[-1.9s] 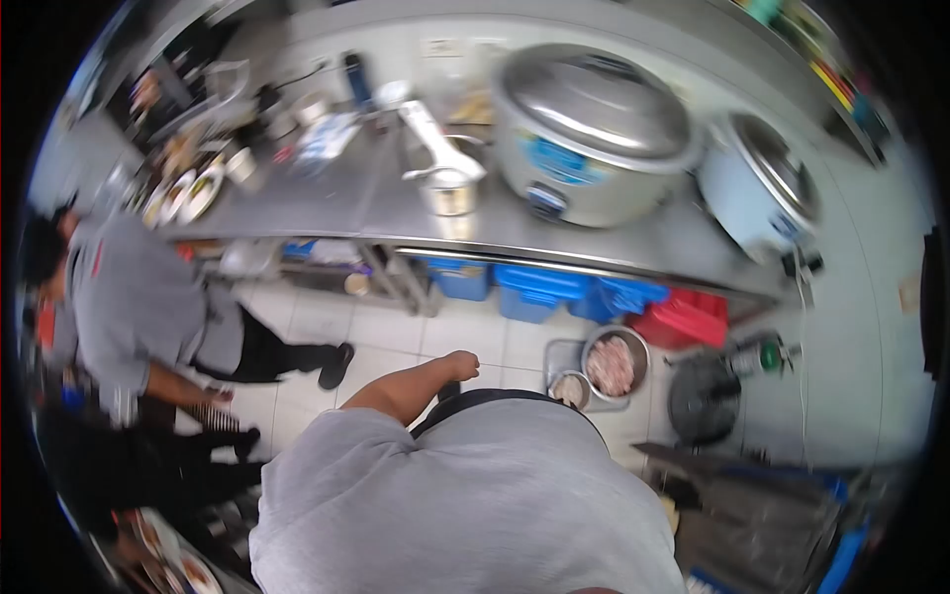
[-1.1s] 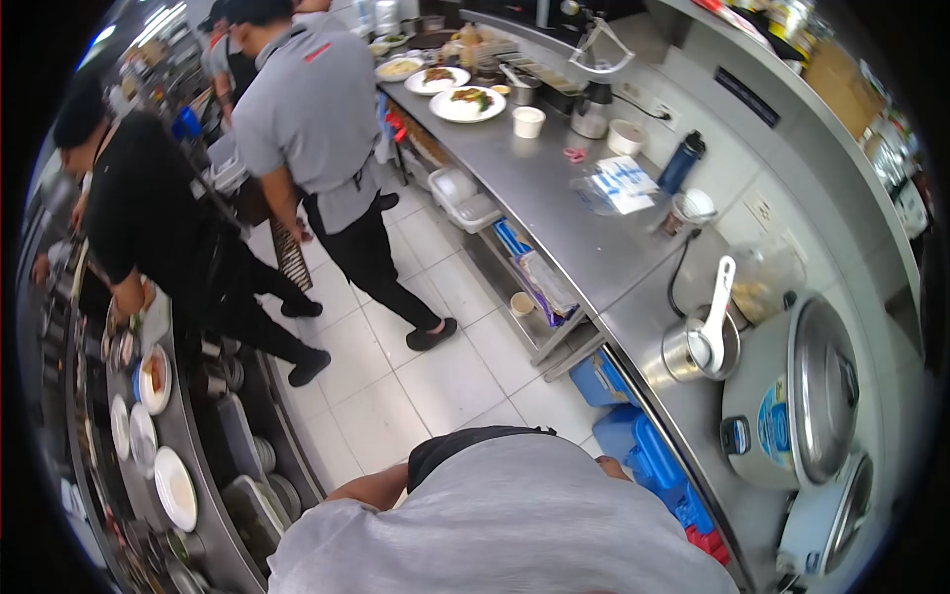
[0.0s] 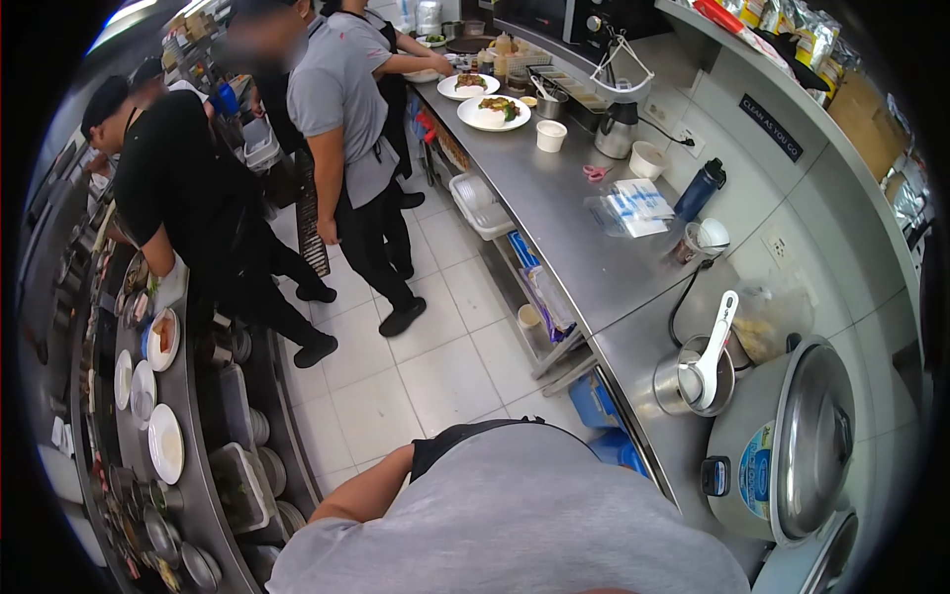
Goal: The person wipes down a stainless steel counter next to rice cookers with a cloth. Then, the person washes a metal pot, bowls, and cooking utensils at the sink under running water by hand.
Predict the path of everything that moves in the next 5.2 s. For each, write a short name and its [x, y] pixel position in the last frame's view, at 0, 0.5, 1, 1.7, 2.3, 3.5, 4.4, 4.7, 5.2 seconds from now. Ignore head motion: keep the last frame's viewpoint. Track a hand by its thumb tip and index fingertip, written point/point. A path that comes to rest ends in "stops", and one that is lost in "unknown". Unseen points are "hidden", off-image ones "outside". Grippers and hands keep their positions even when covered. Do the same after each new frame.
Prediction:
left hand: [454, 456]/[457, 460] [416, 454]/[408, 454] [432, 488]/[428, 488] [425, 481]/[421, 484] [428, 447]/[419, 449] [406, 401]/[399, 407] [484, 326]/[476, 324] [611, 241]/[609, 225] [695, 257]/[689, 231]
right hand: [596, 469]/[598, 466] [591, 455]/[592, 451] [573, 426]/[574, 422] [592, 449]/[595, 451] [602, 479]/[596, 480] [706, 249]/[720, 229] [718, 216]/[727, 201] [711, 230]/[720, 223] [710, 229]/[710, 227]

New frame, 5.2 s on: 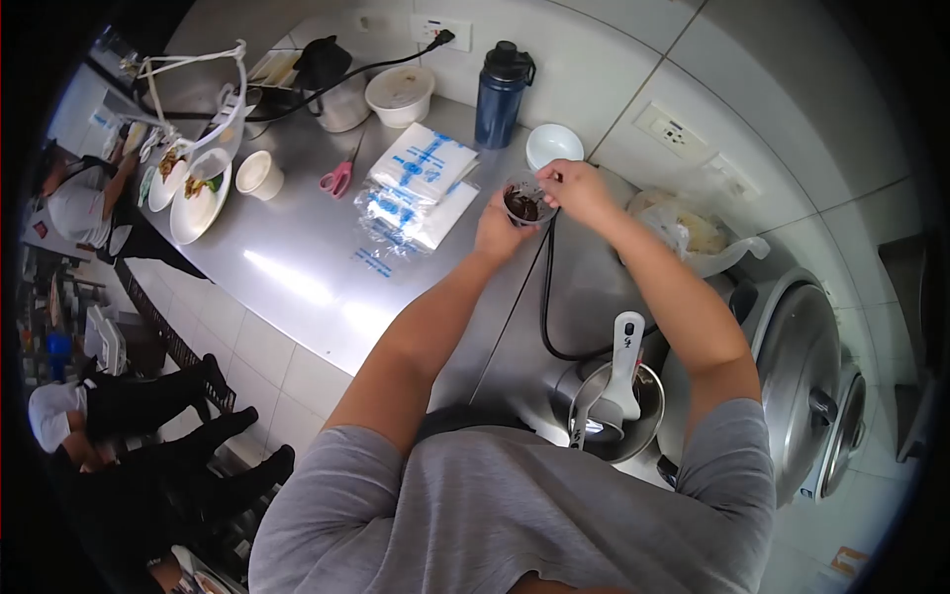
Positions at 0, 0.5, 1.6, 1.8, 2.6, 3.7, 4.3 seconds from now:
clear plastic cup of chocolate dessert: [527, 202] [451, 204] [438, 298] [452, 372] [515, 482] [467, 191] hidden
small white bowl: [554, 148] [554, 148] [554, 148] [554, 148] [554, 148] [514, 166] hidden
metal spoon: [540, 190] [436, 199] [518, 312] [577, 359] [653, 465] hidden hidden
left hand: [539, 230]/[510, 187] [476, 222]/[431, 172] [461, 329]/[401, 276] [489, 429]/[433, 337] [513, 530]/[518, 418] [376, 323]/[356, 283] [248, 511]/[241, 506]
right hand: [543, 185]/[541, 177] [498, 253]/[446, 218] [629, 294]/[609, 254] [732, 322]/[701, 247] [814, 317]/[789, 197] [518, 140]/[512, 83] [233, 424]/[216, 417]

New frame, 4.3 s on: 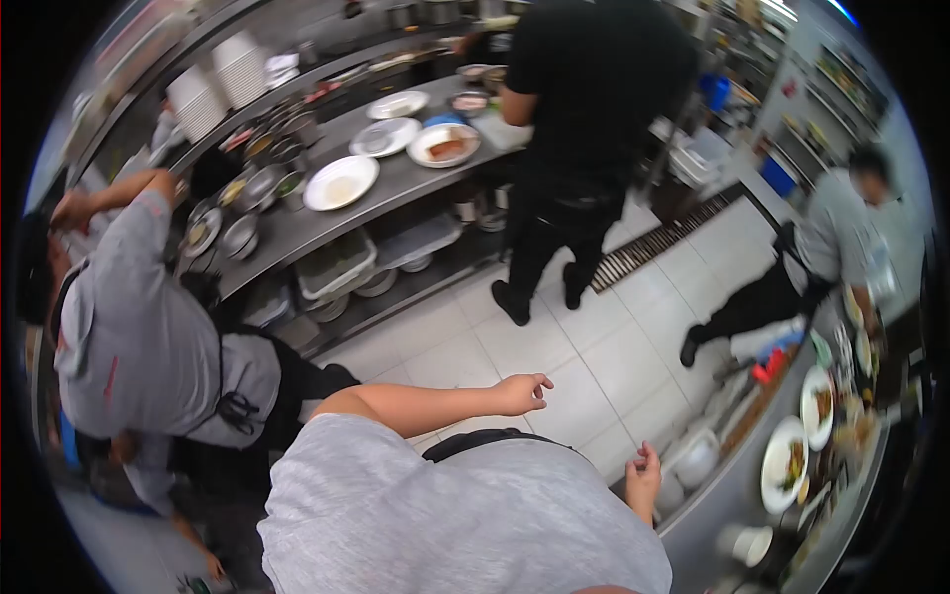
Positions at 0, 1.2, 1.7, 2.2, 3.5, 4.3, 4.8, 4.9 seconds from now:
left hand: [544, 406]/[551, 387] [639, 337]/[627, 335] [760, 243]/[757, 240] [725, 227]/[719, 229] [747, 138]/[746, 136] [755, 119]/[753, 119] [788, 130]/[786, 131] [793, 135]/[791, 136]
right hand: [631, 465]/[646, 444] [716, 331]/[712, 328] [780, 283]/[776, 282] [788, 225]/[786, 222] [778, 163]/[778, 165] [794, 153]/[794, 155] [792, 195]/[791, 197] [793, 194]/[792, 194]

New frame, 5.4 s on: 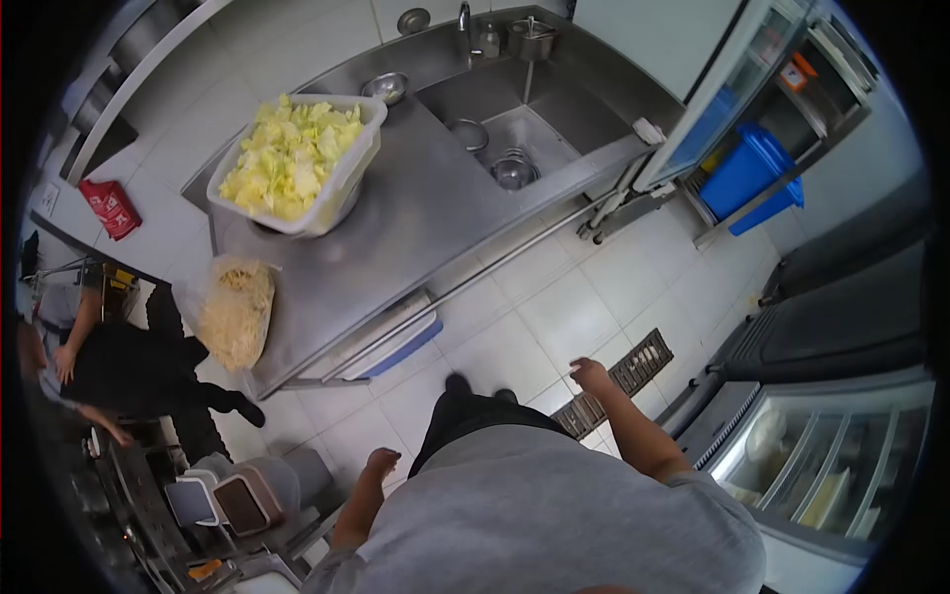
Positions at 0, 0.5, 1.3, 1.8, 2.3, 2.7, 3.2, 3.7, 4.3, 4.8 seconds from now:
left hand: [402, 456]/[398, 456] [409, 330]/[407, 338] [443, 319]/[448, 325] [485, 366]/[491, 380] [470, 363]/[464, 374] [538, 514]/[547, 512] [581, 490]/[579, 488] [561, 589]/[566, 585] [666, 500]/[666, 490] [675, 579]/[675, 570]
right hand: [570, 376]/[572, 366] [509, 247]/[504, 241] [497, 150]/[487, 151] [507, 169]/[493, 168] [500, 195]/[491, 205] [469, 393]/[457, 408] [438, 541]/[436, 531] outside outside outside

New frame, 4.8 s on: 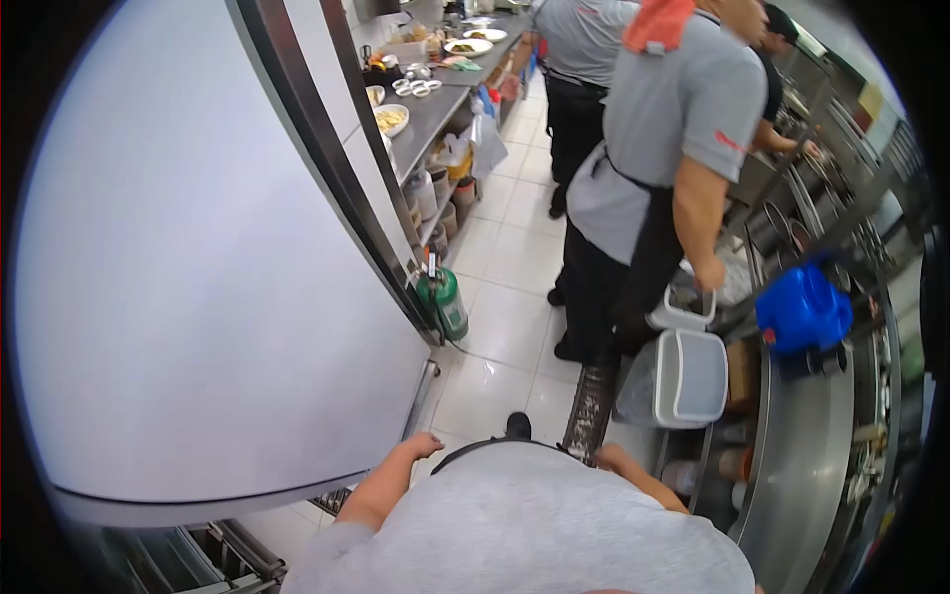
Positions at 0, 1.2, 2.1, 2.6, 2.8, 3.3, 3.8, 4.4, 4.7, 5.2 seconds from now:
left hand: [444, 442]/[437, 440] [435, 277]/[432, 289] [446, 163]/[443, 171] [518, 65]/[520, 67] [546, 52]/[550, 54] [614, 63]/[616, 67] [592, 95]/[589, 99] [588, 58]/[586, 61] [559, 53]/[556, 55] [532, 19]/[531, 19]
right hand: [597, 462]/[598, 462] [477, 180]/[477, 181] [528, 115]/[528, 116] [575, 28]/[589, 20] [580, 28]/[591, 20] [639, 39]/[640, 35] [639, 53]/[642, 50] [617, 46]/[616, 47] [596, 30]/[594, 31] [554, 19]/[550, 20]

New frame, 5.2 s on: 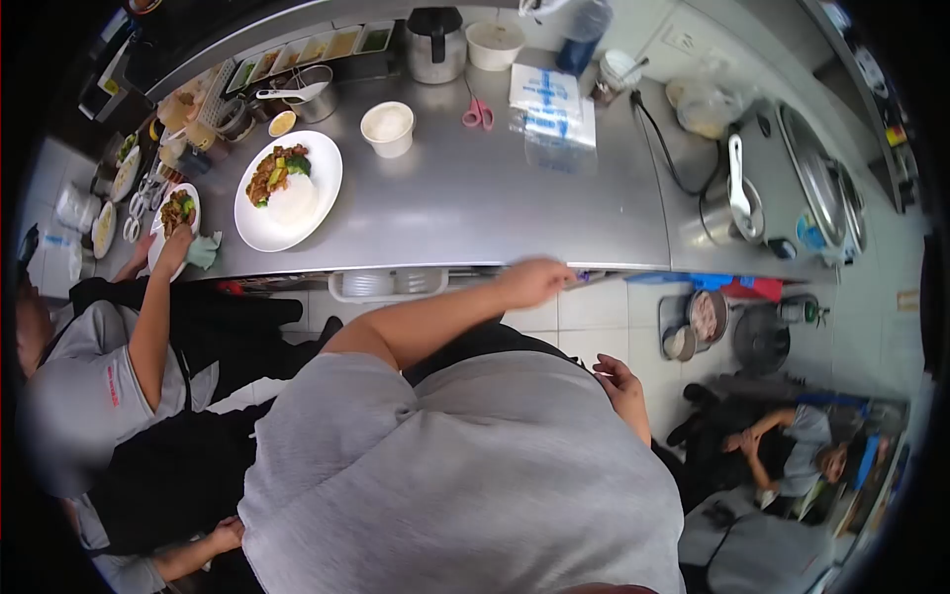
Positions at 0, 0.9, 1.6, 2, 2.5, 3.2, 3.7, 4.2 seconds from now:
left hand: [562, 287]/[570, 279] [437, 290]/[403, 293] [213, 203]/[190, 213] [170, 186]/[159, 191] [191, 196]/[190, 197] [226, 143]/[238, 126] [609, 197]/[616, 184] [627, 202]/[631, 196]
right hand: [598, 378]/[602, 359] [570, 139]/[558, 105] [527, 198]/[503, 184] [440, 187]/[439, 174] [403, 180]/[412, 168] [398, 159]/[388, 172] [608, 198]/[609, 183] [695, 260]/[700, 247]

